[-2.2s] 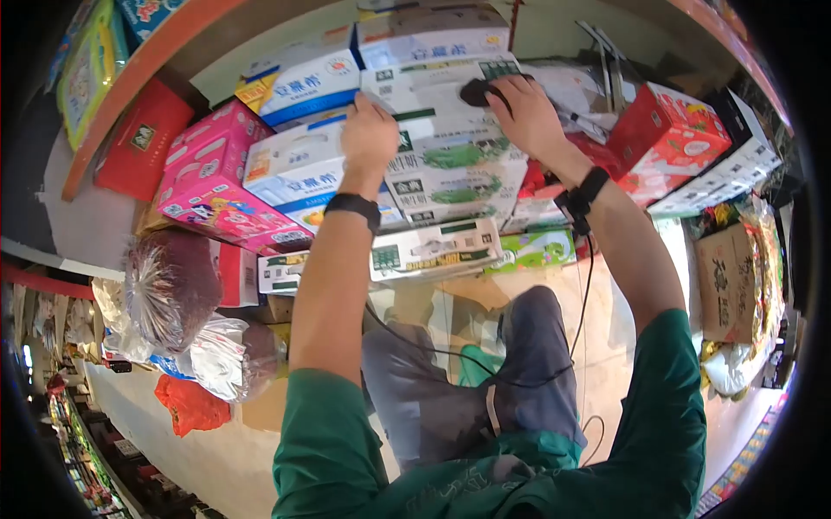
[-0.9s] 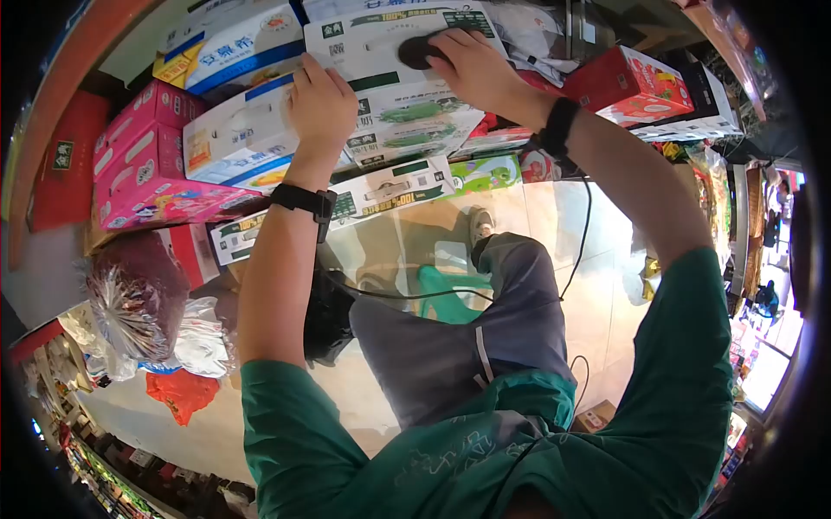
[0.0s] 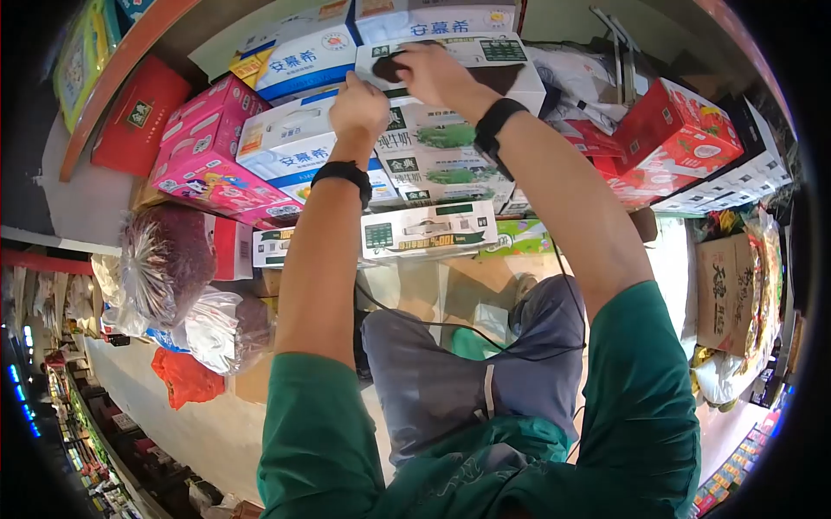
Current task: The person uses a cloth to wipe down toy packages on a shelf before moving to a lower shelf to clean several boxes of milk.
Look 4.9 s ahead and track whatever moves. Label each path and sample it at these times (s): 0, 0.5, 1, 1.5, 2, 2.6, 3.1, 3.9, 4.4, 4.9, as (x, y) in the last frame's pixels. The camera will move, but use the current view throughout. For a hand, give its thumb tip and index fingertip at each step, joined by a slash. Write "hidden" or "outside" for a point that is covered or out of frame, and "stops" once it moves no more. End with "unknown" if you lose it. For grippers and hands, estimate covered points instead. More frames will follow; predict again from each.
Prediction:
dark brown cloth: (405, 66) (478, 47) (370, 62) (466, 41) (478, 68) (431, 92) (426, 150) (510, 114) (430, 121) (493, 75)
left hand: (370, 83)/(356, 81) (371, 86)/(352, 79) (370, 87)/(354, 80) (370, 86)/(355, 81) (368, 84)/(356, 84) (372, 84)/(354, 65) stops
right hand: (401, 73)/(404, 63) (490, 53)/(488, 42) (364, 70)/(363, 59) (475, 46)/(472, 36) (491, 76)/(486, 61) (434, 113)/(419, 91) (420, 173)/(390, 158) (531, 137)/(509, 121) (439, 144)/(411, 130) (512, 89)/(498, 66)

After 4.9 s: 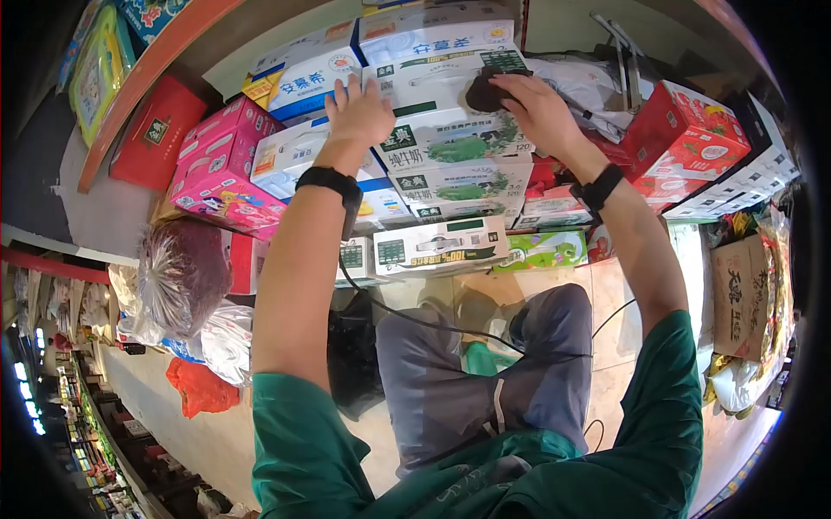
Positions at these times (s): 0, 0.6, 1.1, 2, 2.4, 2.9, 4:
dark brown cloth: (491, 91) (520, 78) (529, 67) (443, 72) (373, 93) (367, 140) (488, 67)
white and green milk box: (449, 112) (449, 109) (457, 121) (438, 128) (445, 131) (449, 127) (451, 126)
left hand: (384, 100)/(369, 79) (474, 77)/(457, 71) (481, 80)/(462, 90) (496, 156)/(489, 117) (496, 157)/(492, 128) (499, 162)/(496, 140) (491, 150)/(490, 118)
right hand: (511, 103)/(496, 81) (535, 82)/(531, 68) (543, 71)/(539, 54) (456, 83)/(443, 68) (387, 96)/(371, 87) (384, 146)/(364, 136) (493, 71)/(486, 57)

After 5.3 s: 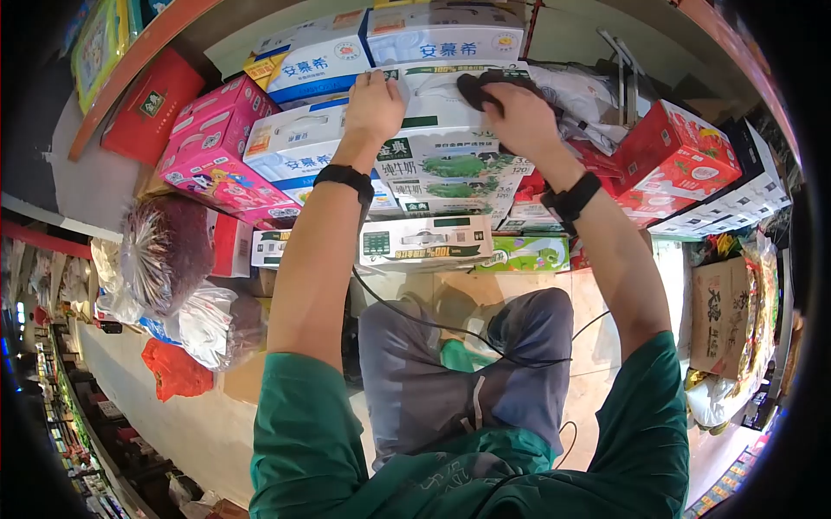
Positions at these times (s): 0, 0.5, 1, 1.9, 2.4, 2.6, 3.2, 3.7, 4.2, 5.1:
dark brown cloth: (491, 88) (448, 90) (507, 66) (540, 166) (539, 92) (517, 67) (550, 102) (458, 149) (406, 173) (435, 142)
left hand: (392, 81)/(383, 75) (387, 83)/(380, 77) (393, 84)/(383, 75) (400, 84)/(391, 78) (400, 86)/(391, 78) (400, 85)/(391, 76) (399, 85)/(391, 77) (384, 95)/(386, 80) (391, 100)/(394, 79) (394, 99)/(390, 74)
right hand: (490, 104)/(488, 89) (442, 107)/(442, 101) (517, 70)/(515, 58) (547, 156)/(539, 144) (558, 90)/(544, 79) (540, 69)/(532, 63) (561, 112)/(556, 92) (452, 183)/(433, 160) (403, 172)/(377, 163) (412, 165)/(399, 146)

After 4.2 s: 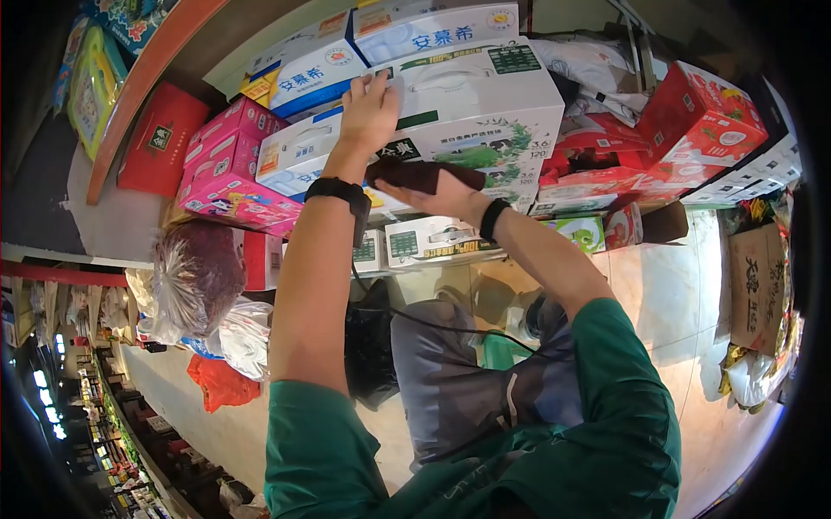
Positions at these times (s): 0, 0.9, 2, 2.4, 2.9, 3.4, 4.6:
dark brown cloth: (419, 174) (441, 140) (560, 114) (539, 44) (536, 59) (532, 64) (343, 123)
left hand: (391, 100)/(391, 78) (394, 98)/(386, 73) (398, 104)/(396, 82) (406, 94)/(394, 72) (400, 83)/(388, 70) (295, 127)/(293, 124) (261, 164)/(266, 155)
right hand: (416, 173)/(387, 168) (420, 169)/(404, 150) (567, 102)/(556, 88) (544, 50)/(536, 48) (549, 68)/(543, 56) (544, 75)/(541, 57) (364, 140)/(341, 114)

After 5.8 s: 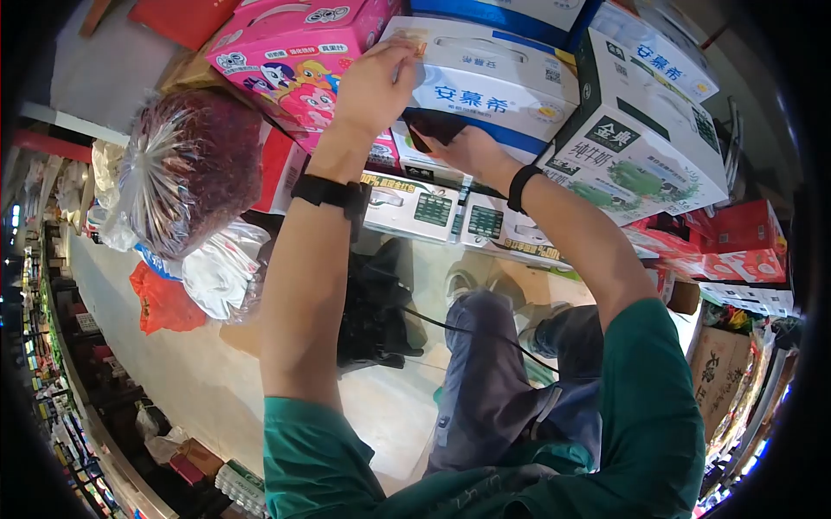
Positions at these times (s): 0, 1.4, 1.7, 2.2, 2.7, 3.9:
dark brown cloth: (435, 126) (761, 274) (776, 292) (699, 160) (695, 161) (680, 138)
white and blue yogurt box: (478, 84) (517, 78) stops
left hand: (409, 60)/(410, 50) (754, 293)/(781, 261) unknown
right hand: (450, 152)/(423, 133) (754, 282)/(776, 258) (774, 302)/(791, 280) (711, 152)/(712, 133) (700, 152)/(706, 137) (684, 107)/(683, 98)

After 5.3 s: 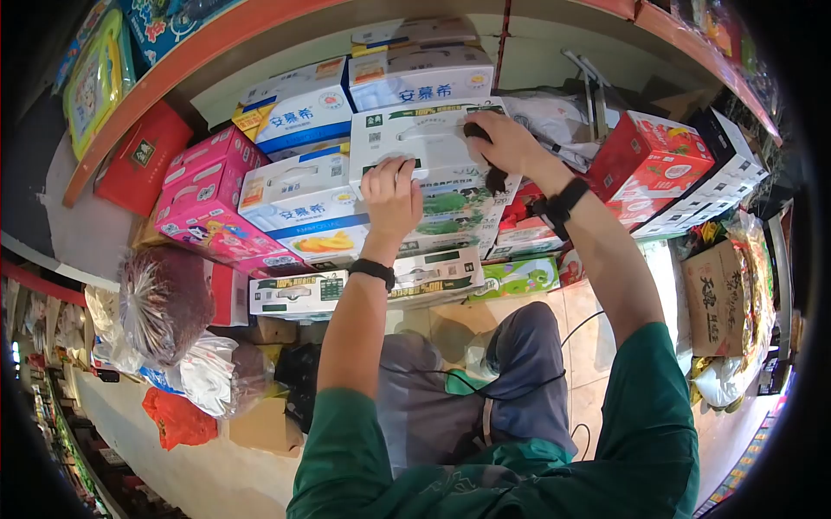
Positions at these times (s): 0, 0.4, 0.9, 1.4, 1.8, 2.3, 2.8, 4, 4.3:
dark brown cloth: (486, 151) (483, 146) (481, 141) (510, 141) (515, 200) (513, 152) (509, 106) (403, 216) (423, 203)
left hand: (414, 182)/(413, 160) (417, 179)/(414, 161) (435, 132)/(420, 113) (433, 133)/(420, 113) (436, 131)/(421, 111) (436, 132)/(420, 112) (435, 133)/(420, 113) (435, 137)/(420, 113) (429, 126)/(413, 106)
right hand: (474, 141)/(470, 121) (480, 151)/(478, 129) (480, 147)/(478, 127) (494, 117)/(495, 103) (526, 167)/(515, 158) (507, 148)/(496, 148) (514, 99)/(501, 94) (356, 232)/(343, 227) (377, 219)/(354, 210)

